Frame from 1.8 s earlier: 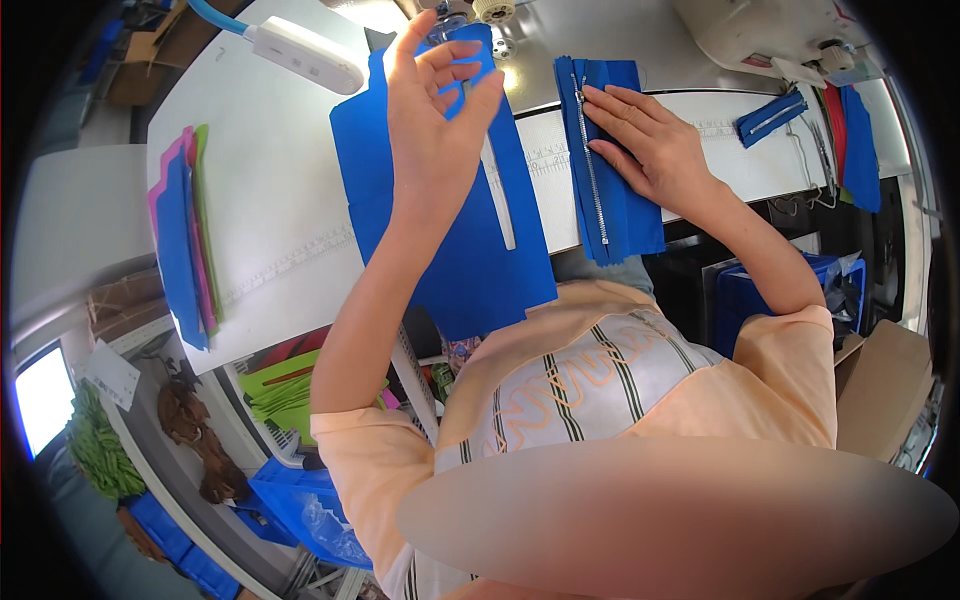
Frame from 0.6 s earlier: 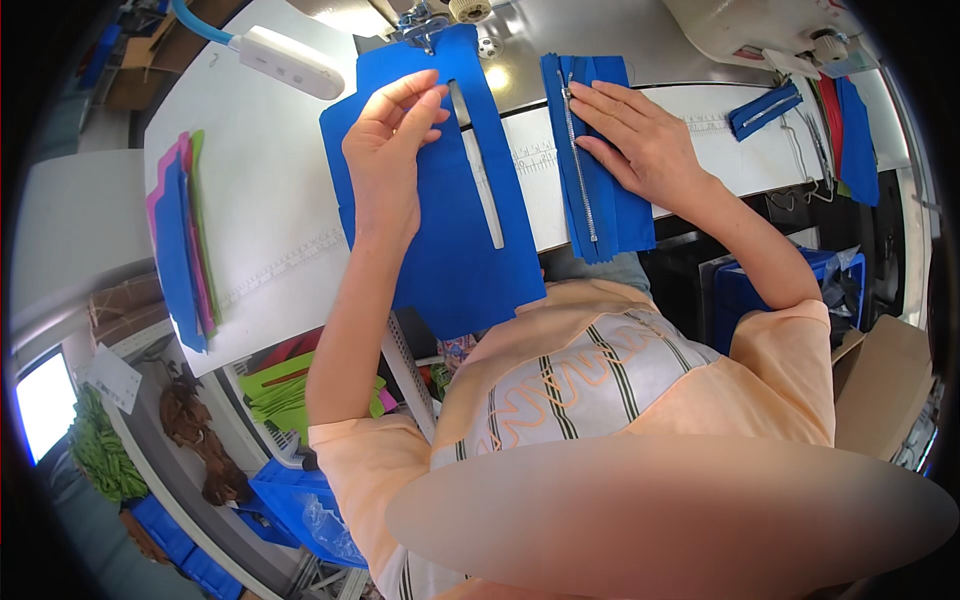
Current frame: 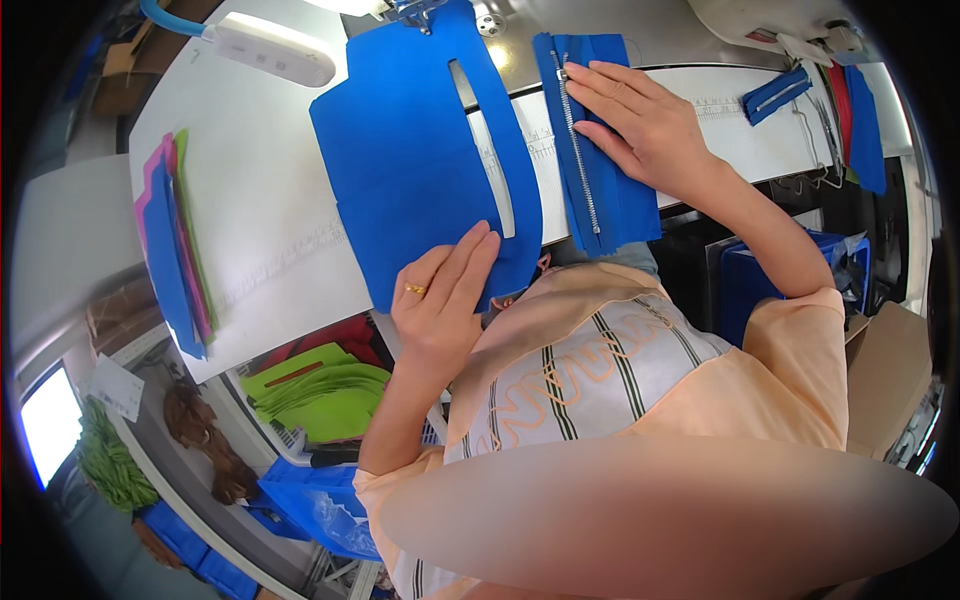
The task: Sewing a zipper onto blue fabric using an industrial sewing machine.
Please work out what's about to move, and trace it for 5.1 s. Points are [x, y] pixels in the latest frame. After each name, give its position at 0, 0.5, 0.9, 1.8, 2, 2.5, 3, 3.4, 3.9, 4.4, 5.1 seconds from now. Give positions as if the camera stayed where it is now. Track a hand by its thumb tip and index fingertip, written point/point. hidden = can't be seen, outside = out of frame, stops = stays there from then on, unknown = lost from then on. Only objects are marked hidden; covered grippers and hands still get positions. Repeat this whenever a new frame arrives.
blue fabric panel with slot: [425, 162] [432, 174] [435, 177] [436, 187] [436, 189] [436, 189] [436, 189] [435, 188] [433, 188] [443, 172] [443, 176]
metal zipper with blue lining: [593, 144] [555, 170] [563, 178] [559, 185] stops
left hand: [478, 281]/[487, 240] [490, 293]/[501, 261] [496, 289]/[512, 250] unknown
right hand: [581, 122]/[573, 85] [518, 133]/[494, 101] [526, 134]/[496, 99] [533, 145]/[495, 95] [531, 143]/[496, 94] [530, 139]/[496, 94] [529, 140]/[496, 90] [529, 140]/[498, 90] [528, 141]/[495, 89] [521, 141]/[492, 97] [519, 142]/[496, 96]

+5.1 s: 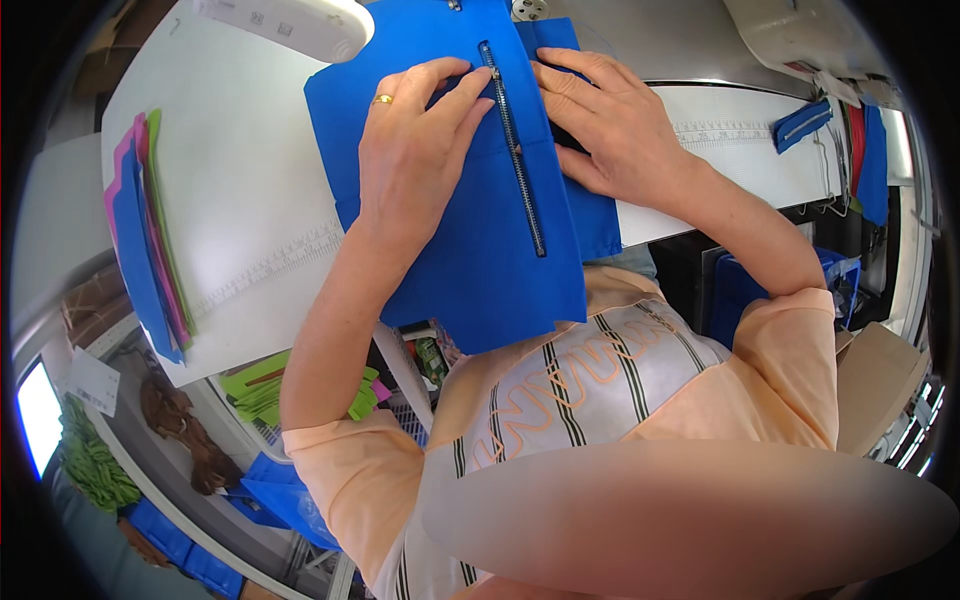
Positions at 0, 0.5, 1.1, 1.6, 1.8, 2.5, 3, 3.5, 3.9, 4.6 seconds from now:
blue fabric panel with slot: [465, 180] [466, 193] [468, 197] [466, 194] [463, 190] [457, 167] stops
metal zipper with blue lining: [579, 187] [583, 193] [584, 195] [584, 193] [583, 190] [575, 175] [576, 166] [576, 139] stops
left hand: [484, 104]/[482, 73] [489, 99]/[490, 68] [486, 104]/[481, 73] [484, 104]/[478, 73] [489, 104]/[487, 75] [491, 104]/[475, 59] [486, 95]/[474, 45] stops
right hand: [541, 141]/[524, 89] [556, 147]/[528, 85] [557, 146]/[527, 87] [555, 146]/[524, 85] [542, 139]/[520, 89] [540, 136]/[514, 78] [536, 126]/[510, 68] [535, 72]/[517, 22] [522, 79]/[506, 30] [518, 80]/[503, 34]

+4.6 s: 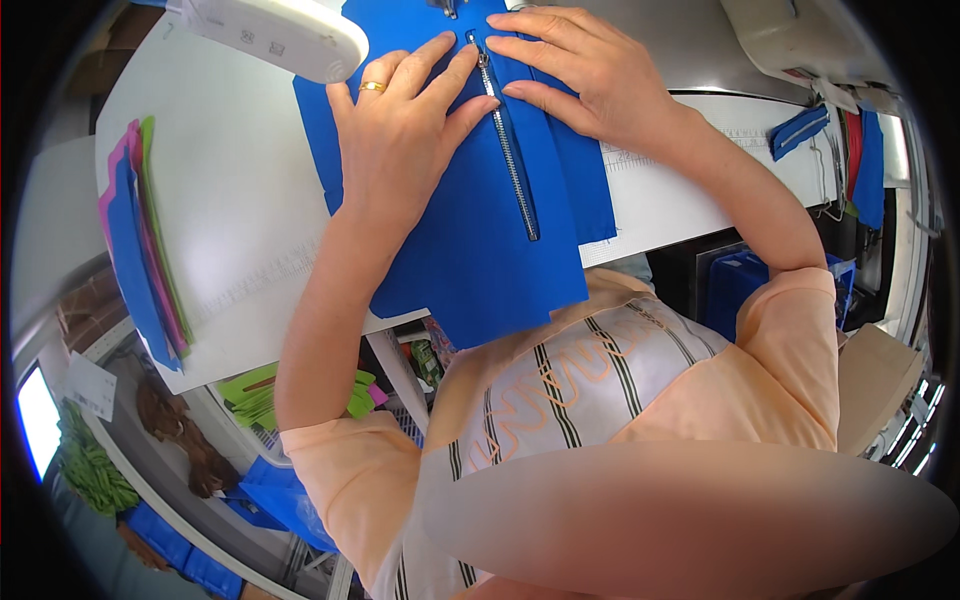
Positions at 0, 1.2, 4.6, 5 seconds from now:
metal zipper with blue lining: [576, 153] [578, 145] [563, 122] [565, 113]
left hand: [485, 105]/[470, 56] [487, 105]/[467, 50] [482, 97]/[465, 46] [481, 91]/[464, 36]

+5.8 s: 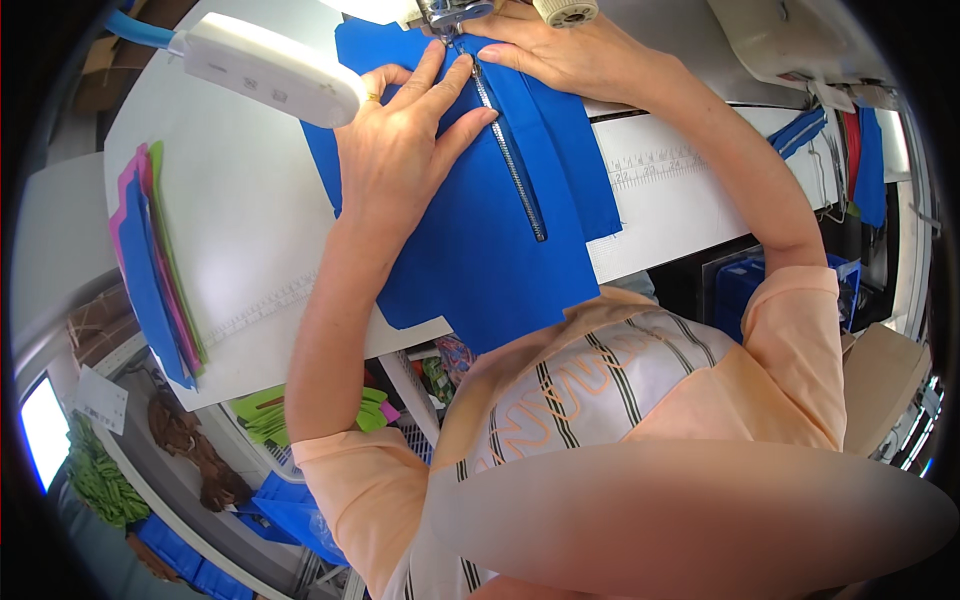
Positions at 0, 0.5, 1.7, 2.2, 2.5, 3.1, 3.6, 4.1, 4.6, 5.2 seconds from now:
right hand: [489, 54]/[467, 27] [519, 37]/[511, 16] outside [503, 84]/[490, 52] [503, 82]/[489, 54] [505, 81]/[500, 49] [504, 88]/[501, 52] [503, 81]/[498, 42] [500, 74]/[495, 40] [500, 72]/[498, 43]

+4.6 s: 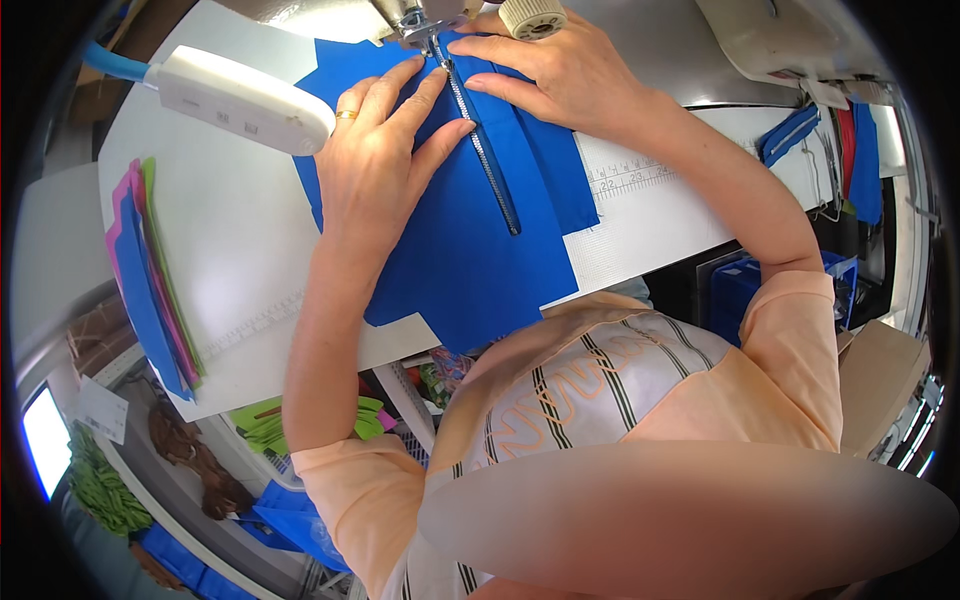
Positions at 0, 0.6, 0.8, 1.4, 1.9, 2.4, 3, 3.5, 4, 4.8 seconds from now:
blue fabric panel with slot: [435, 183] [436, 180] [432, 183] [435, 176] [433, 178] [424, 175] [409, 155] [409, 122] [456, 134] [472, 142]
metal zipper with blue lining: [552, 142] [551, 141] [552, 142] [556, 140] [556, 143] [552, 137] [552, 137] [510, 152] [517, 164] [521, 160]
left hand: [461, 127]/[439, 74] [459, 125]/[445, 76] [455, 127]/[454, 84] [465, 122]/[451, 83] [464, 123]/[447, 87] [656, 522]/[699, 510] [444, 258]/[454, 215] [391, 146]/[379, 100] [389, 202]/[402, 140] [434, 180]/[438, 140]
right hand: [481, 84]/[475, 48] [481, 82]/[479, 52] [479, 84]/[480, 55] [453, 46]/[464, 37] [503, 79]/[462, 37] [528, 75]/[505, 56] [561, 249]/[560, 237] [531, 222]/[518, 203] [534, 233]/[524, 232] [527, 236]/[517, 233]

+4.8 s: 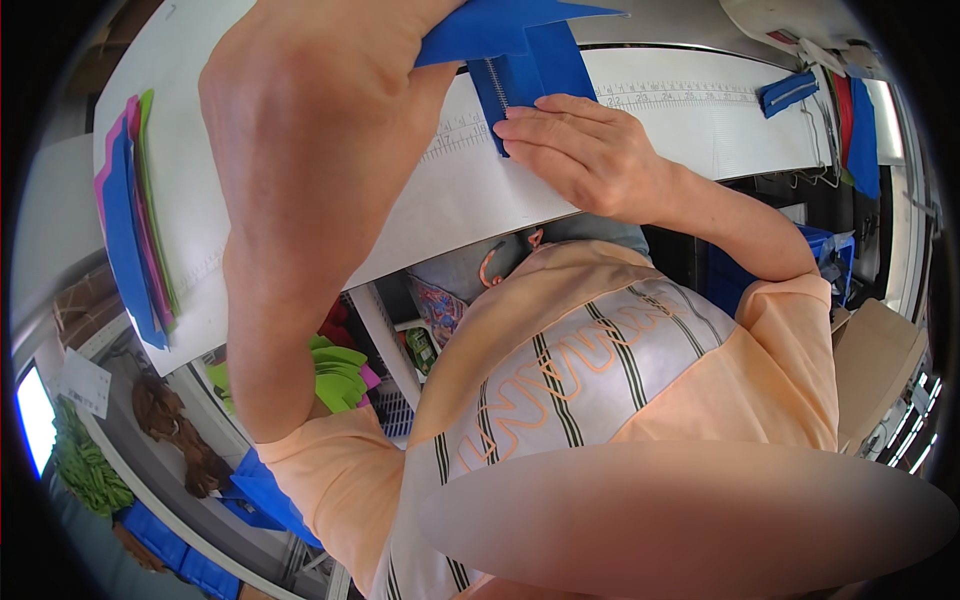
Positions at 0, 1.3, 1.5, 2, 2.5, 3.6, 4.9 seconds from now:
blue fabric panel with slot: [487, 27] [424, 82] [426, 82] [426, 83] [426, 83] [426, 88] [433, 96]
metal zipper with blue lining: [528, 79] [558, 54] [558, 54] [558, 54] [558, 54] [552, 40] [546, 41]
left hand: [455, 27]/outside [485, 198]/[499, 148] [485, 198]/[499, 151] [486, 196]/[510, 150] [486, 197]/[495, 156] [546, 213]/[508, 151] [485, 101]/[475, 50]
right hand: [532, 152]/[522, 143] [537, 232]/[526, 188] stops

